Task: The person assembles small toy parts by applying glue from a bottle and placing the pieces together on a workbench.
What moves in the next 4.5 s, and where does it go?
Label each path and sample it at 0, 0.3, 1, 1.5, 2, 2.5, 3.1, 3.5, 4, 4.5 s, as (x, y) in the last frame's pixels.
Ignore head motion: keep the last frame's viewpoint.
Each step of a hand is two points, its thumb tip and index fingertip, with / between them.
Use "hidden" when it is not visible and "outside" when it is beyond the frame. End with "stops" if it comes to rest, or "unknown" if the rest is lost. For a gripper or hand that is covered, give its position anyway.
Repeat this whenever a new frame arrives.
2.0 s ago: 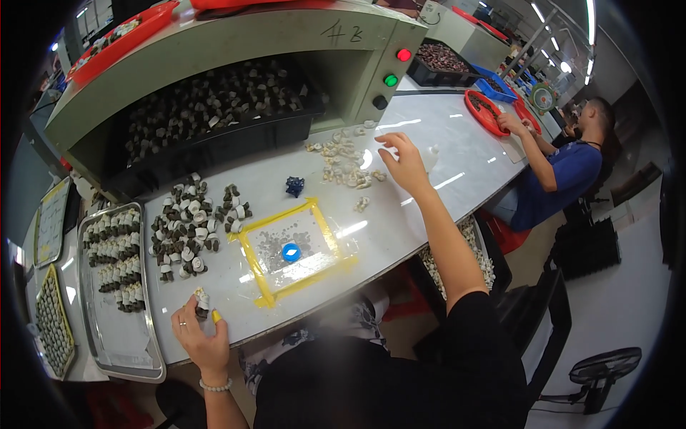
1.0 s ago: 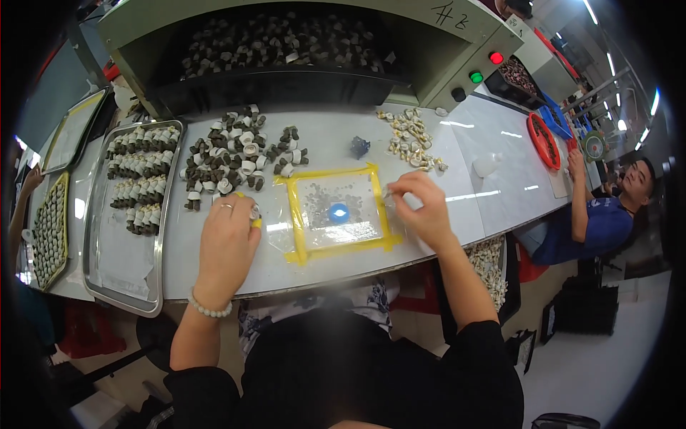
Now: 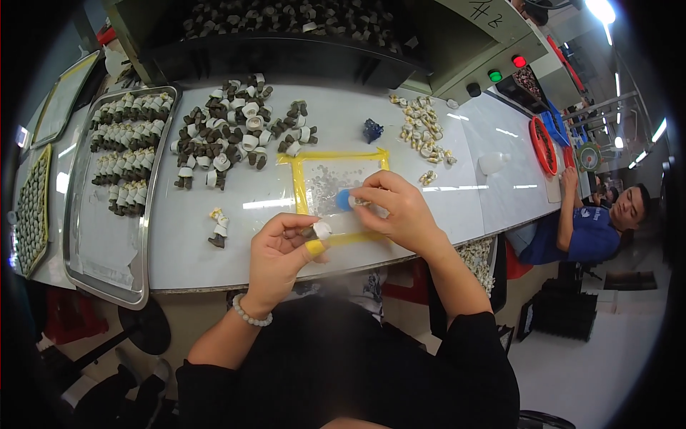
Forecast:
white and olive toy body: (318, 231) (325, 225) (326, 225) (332, 225) (331, 233) (258, 240) (237, 240) stops
white and gold toy head: (355, 201) (351, 199) (359, 195) (354, 216) (343, 227) (260, 227) (241, 222) stops
white and olive toy body: (215, 178) (215, 178) (215, 178) (215, 178) (215, 178) (215, 178) (210, 172) (206, 169) (251, 206) (295, 225)
white and gold toy head: (428, 178) (428, 178) (428, 178) (428, 178) (428, 178) (428, 178) (415, 177) (413, 172) (420, 173) (394, 180)
left hand: (321, 246)/(316, 222) (320, 239)/(319, 212) (320, 238)/(317, 217) (318, 237)/(319, 218) (320, 242)/(322, 224) (257, 260)/(258, 242) (233, 179)/(221, 173) (218, 177)/(210, 161) (278, 202)/(271, 184) (296, 234)/(292, 208)
right hand: (363, 208)/(356, 193) (360, 205)/(350, 192) (363, 203)/(355, 187) (359, 223)/(347, 202) (349, 236)/(339, 218) (434, 178)/(438, 168) (413, 181)/(409, 171) (403, 170)/(403, 155) (404, 170)/(407, 159) (398, 190)/(399, 173)

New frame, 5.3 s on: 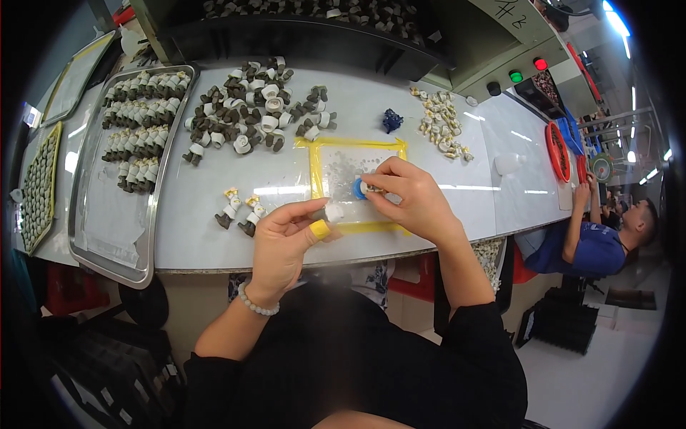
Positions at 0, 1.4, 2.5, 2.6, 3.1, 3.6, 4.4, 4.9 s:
small white and olive figurine: (228, 209) (228, 209) (228, 209) (228, 209) (249, 207) (212, 201) (91, 131) (100, 120)
white and olive toy body: (250, 223) (250, 223) (251, 221) (250, 223) (262, 222) (231, 212) (92, 133) (101, 122)
white and gold toy head: (255, 205) (255, 205) (261, 205) (263, 207) (269, 210) (235, 199) hidden hidden
white and olive toy body: (329, 213) (345, 216) (269, 235) (270, 236) (268, 234) (238, 221) (94, 134) (105, 123)
white and gold toy head: (368, 188) (358, 213) (276, 222) (279, 220) (278, 222) (243, 210) hidden hidden
left hand: (322, 225)/(321, 199) (335, 224)/(338, 210) (259, 230)/(250, 207) (259, 233)/(252, 213) (273, 239)/(257, 213) (244, 222)/(225, 200) (101, 134)/(88, 131) (103, 123)/(97, 119)
right hand: (373, 193)/(367, 179) (365, 224)/(357, 204) (440, 166)/(445, 157) (441, 166)/(446, 157) (440, 167)/(445, 156) (444, 169)/(445, 155) stops

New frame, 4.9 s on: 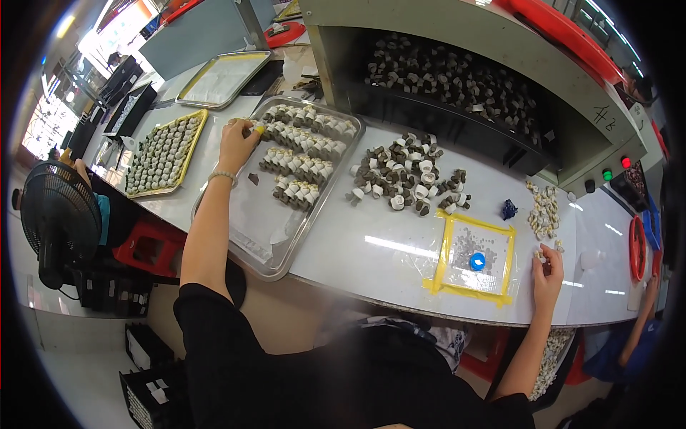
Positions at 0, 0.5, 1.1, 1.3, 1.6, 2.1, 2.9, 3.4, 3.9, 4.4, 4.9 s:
white and gold toy head: (540, 254) (540, 255) (546, 256) (545, 260) (495, 256) (495, 274) (491, 268) (477, 261) (478, 269) (465, 279) (386, 243)
white and olive toy body: (398, 202) (398, 202) (398, 202) (398, 202) (398, 202) (407, 238) (421, 269) (452, 278) (456, 274) (454, 279) (377, 252)
left hand: (255, 132)/(249, 126) (241, 129)/(244, 121) (254, 158)/(257, 142) (255, 160)/(248, 136) (377, 229)/(381, 201) (403, 240)/(410, 227) (416, 281)/(422, 261) (450, 288)/(454, 266) (448, 279)/(448, 266) (444, 283)/(448, 271) (369, 265)/(374, 249)
right hand: (537, 262)/(541, 248) (536, 261)/(541, 247) (541, 260)/(546, 251) (540, 262)/(546, 252) (498, 270)/(499, 256) (497, 284)/(503, 279) (493, 276)/(495, 262) (482, 267)/(480, 255) (480, 279)/(478, 257) (467, 287)/(464, 268) (543, 243)/(546, 232)

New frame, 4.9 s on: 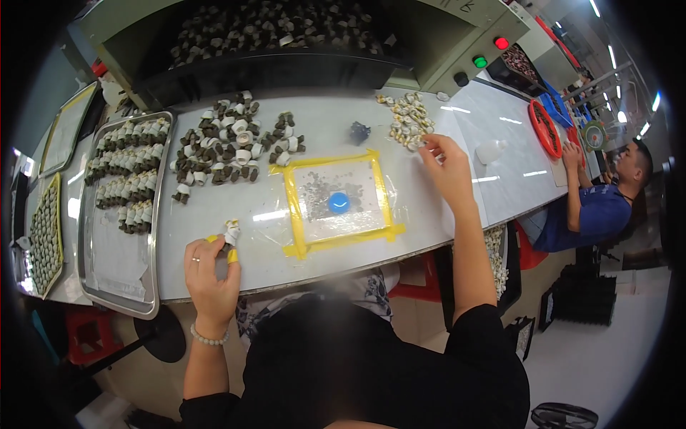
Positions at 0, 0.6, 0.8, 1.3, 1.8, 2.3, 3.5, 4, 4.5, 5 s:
white and olive toy body: (242, 157) (247, 161) (266, 185) (315, 228) (318, 227) (320, 227) (246, 246) stops
white and gold toy head: (424, 145) (402, 174) (404, 177) (376, 186) (340, 203) (335, 220) (253, 232) stops
white and gold toy head: (442, 151) (442, 151) (442, 151) (442, 151) (442, 151) (442, 151) (431, 154) (379, 201) (358, 199) (343, 199)
left hand: (230, 256)/(224, 238) (256, 191)/(254, 179) (266, 197)/(265, 182) (307, 226)/(314, 217) (312, 236)/(312, 218) (313, 236)/(311, 221) (245, 202)/(242, 176) (255, 183)/(263, 164) (259, 184)/(259, 165) (258, 189)/(255, 171)
right hand: (422, 154)/(422, 142) (409, 180)/(409, 170) (412, 178)/(413, 170) (383, 192)/(379, 178) (352, 207)/(342, 195) (345, 226)/(336, 207) (428, 165)/(425, 147) (383, 208)/(387, 195) (362, 208)/(357, 191) (348, 207)/(342, 194)

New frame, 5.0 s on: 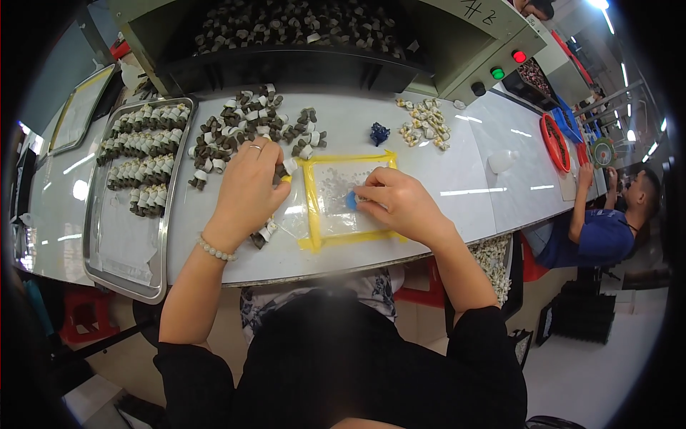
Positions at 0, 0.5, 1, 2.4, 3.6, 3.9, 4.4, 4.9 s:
white and gold toy head: (253, 216) (253, 216) (253, 216) (253, 216) (269, 211) (269, 213) (269, 215) hidden
white and olive toy body: (244, 231) (244, 231) (244, 231) (244, 231) (259, 223) (264, 224) stops
white and gold toy head: (360, 197) (364, 194) (369, 193) (351, 235) (287, 245) (287, 240) (294, 240) (279, 280)
white and olive toy body: hidden (262, 182) (277, 185) (335, 239) (277, 249) (280, 245) (284, 245) (289, 263)
left hand: (276, 181)/(275, 163) (251, 191)/(260, 171) (274, 198)/(282, 180) (300, 258)/(305, 236) (258, 248)/(261, 214) (262, 255)/(265, 215) (284, 255)/(273, 218) (265, 246)/(263, 213)
right hand: (364, 205)/(358, 192) (371, 204)/(366, 185) (374, 202)/(369, 183) (353, 241)/(346, 225) (300, 249)/(289, 239) (300, 245)/(290, 234) (304, 248)/(291, 226) (300, 246)/(288, 228)

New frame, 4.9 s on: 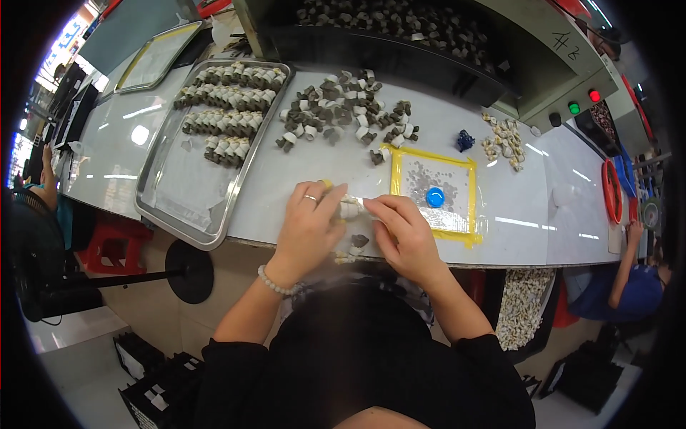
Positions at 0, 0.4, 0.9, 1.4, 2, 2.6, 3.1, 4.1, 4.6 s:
white and gold toy head: hidden hidden hidden (347, 195) (339, 183) (330, 171) (334, 165) (348, 169) (359, 191)
white and olive toy body: (341, 206) (341, 208) (339, 208) (331, 200) (332, 205) (324, 186) (339, 181) (333, 179) (346, 199)
white and gold toy head: (344, 257) (348, 250) (355, 236) (359, 236) (377, 225) (374, 231) (386, 232) (388, 199) (373, 208)
white and olive toy body: (358, 243) (357, 241) (355, 239) (367, 238) (377, 229) (366, 232) (374, 228) (373, 199) (361, 211)
left hand: (336, 222)/(344, 189) (332, 232)/(346, 196) (328, 230)/(341, 206) (316, 214)/(332, 191) (313, 220)/(335, 195) (313, 199)/(319, 174) (312, 197)/(313, 178) (331, 184)/(331, 162) (334, 205)/(342, 179)
right hand: (372, 229)/(367, 209) (364, 254)/(354, 240) (362, 246)/(361, 231) (370, 248)/(360, 227) (379, 236)/(378, 216) (373, 242)/(373, 224) (384, 239)/(386, 225) (375, 211)/(376, 181) (357, 227)/(360, 200)

